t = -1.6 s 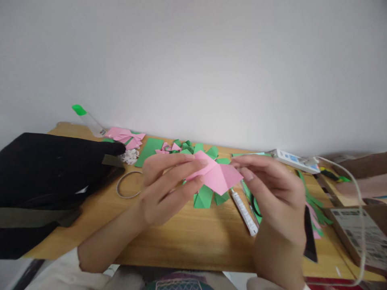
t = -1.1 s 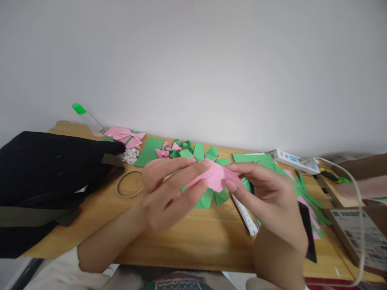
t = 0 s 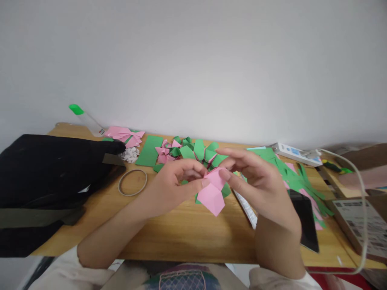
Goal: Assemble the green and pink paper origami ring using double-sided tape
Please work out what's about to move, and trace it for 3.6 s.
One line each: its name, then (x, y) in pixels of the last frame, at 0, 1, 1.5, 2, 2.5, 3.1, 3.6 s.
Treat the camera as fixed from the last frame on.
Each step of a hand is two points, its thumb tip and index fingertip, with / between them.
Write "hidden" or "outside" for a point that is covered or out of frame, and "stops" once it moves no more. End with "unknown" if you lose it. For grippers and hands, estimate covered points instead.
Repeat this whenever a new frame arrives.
folded pink origami piece: (212, 193) (178, 195) (183, 201) (187, 198) (189, 200) (189, 203) (168, 185)
left hand: (212, 181)/(211, 182) (187, 186)/(181, 192) (189, 193)/(187, 194) (193, 190)/(191, 191) (194, 193)/(192, 195) (188, 197)/(188, 194) (162, 180)/(166, 178)
right hand: (222, 172)/(216, 152) (225, 193)/(230, 209) (203, 199)/(196, 206) (201, 197)/(197, 206) (207, 195)/(201, 204) (210, 199)/(201, 207) (206, 204)/(207, 190)

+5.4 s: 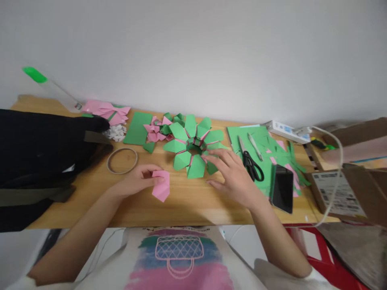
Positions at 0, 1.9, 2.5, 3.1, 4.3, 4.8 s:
folded pink origami piece: (161, 184) (156, 190) (173, 176) (177, 180) (181, 179) (186, 177)
green and pink origami ring: (195, 146) (193, 160) (192, 156) stops
left hand: (166, 180)/(162, 180) (158, 181)/(158, 182) (172, 168)/(175, 171) (179, 171)/(182, 170) (179, 182)/(186, 166) (180, 185)/(182, 179)
right hand: (209, 176)/(203, 157) (195, 179)/(199, 184) (194, 171)/(195, 173) (194, 170)/(189, 168) (193, 174)/(182, 164) (194, 172)/(188, 173)

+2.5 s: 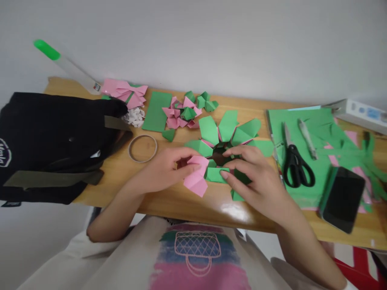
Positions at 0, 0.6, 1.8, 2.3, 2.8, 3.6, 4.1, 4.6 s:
folded pink origami piece: (197, 176) (203, 182) (209, 183) (213, 179) (215, 187) (173, 178) (184, 186) (183, 183)
thin roll of double-sided tape: (143, 148) (143, 148) (143, 148) (143, 148) (143, 148) (143, 148) (143, 148) (160, 155)
left hand: (197, 166)/(199, 168) (205, 172)/(208, 169) (205, 186)/(215, 166) (205, 187)/(209, 180) (199, 168)/(192, 179) (169, 178)/(167, 176) (178, 185)/(175, 188) (150, 168)/(150, 169)
right hand: (224, 172)/(224, 174) (224, 171)/(217, 168) (223, 177)/(210, 164) (224, 174)/(217, 176) (222, 179)/(208, 183) (222, 186)/(216, 173) (227, 174)/(220, 174) (230, 188)/(218, 173)

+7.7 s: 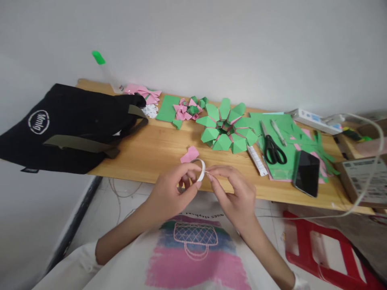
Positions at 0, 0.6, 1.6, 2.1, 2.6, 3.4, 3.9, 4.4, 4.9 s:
thin roll of double-sided tape: (192, 176) (200, 189) (190, 135) (196, 119) (189, 129) (183, 133) (185, 138) (189, 138) (176, 144)
black-handled scissors: (271, 144) (271, 144) (289, 137) (374, 91) (323, 95) (253, 138) (246, 142) (244, 143) (259, 132)
left hand: (197, 182)/(202, 174) (208, 181)/(210, 163) (198, 118)/(196, 106) (202, 100)/(199, 85) (194, 111)/(193, 97) (189, 115)/(193, 100) (192, 124)/(198, 106) (193, 125)/(190, 123) (182, 130)/(181, 125)
right hand: (212, 176)/(208, 176) (218, 174)/(206, 158) (296, 140)/(295, 144) (347, 89)/(365, 86) (314, 109)/(282, 121) (251, 158)/(245, 148) (247, 151)/(255, 156) (245, 144)/(258, 155) (261, 138)/(271, 149)

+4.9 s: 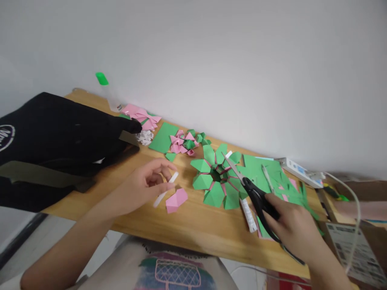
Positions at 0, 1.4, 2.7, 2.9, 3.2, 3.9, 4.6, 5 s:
thin roll of double-sided tape: (165, 189) (137, 167) stops
black-handled scissors: (254, 192) (262, 189) (260, 187) stops
short white tape strip: (229, 155) (171, 180) (212, 203) (216, 209) (228, 209) (238, 178) (244, 198) (235, 189)
left hand: (175, 182)/(174, 172) (176, 176)/(168, 177) (197, 203)/(215, 200) (198, 203)/(216, 203) (194, 191)/(207, 186) (214, 196)/(214, 196) (219, 203)/(218, 204) (215, 201)/(214, 203)
right hand: (257, 204)/(264, 214) (257, 196)/(265, 200) (218, 210)/(216, 214) (225, 219)/(223, 222) (235, 218)/(233, 213) (228, 202)/(241, 176) (232, 211)/(250, 194) (233, 208)/(246, 188)

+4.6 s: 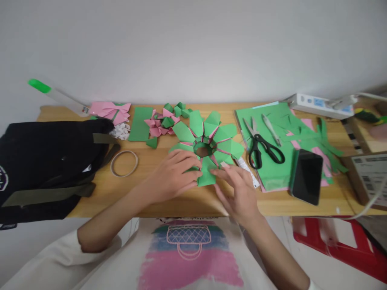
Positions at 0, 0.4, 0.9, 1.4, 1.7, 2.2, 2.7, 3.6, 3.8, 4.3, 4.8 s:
short white tape strip: (223, 164) (211, 158) (210, 134) (213, 171) (212, 165) (207, 166) (199, 168) (201, 173) (201, 168) (202, 138) (209, 153)
left hand: (199, 176)/(201, 177) (196, 175)/(197, 177) (195, 160)/(199, 155) (195, 158)/(199, 161) (196, 159)/(198, 161) (201, 168)/(202, 171) (200, 166)/(201, 172) (197, 169)/(201, 174) (197, 169)/(196, 164) (185, 164)/(192, 162) (190, 170)/(194, 171)
right hand: (217, 179)/(222, 160) (217, 177)/(216, 155) (211, 161)/(207, 137) (214, 176)/(210, 166) (213, 170)/(210, 160) (212, 171)/(208, 162) (213, 173)/(201, 167) (213, 177)/(201, 170) (213, 175)/(203, 168) (207, 163)/(200, 144) (207, 179)/(205, 156)

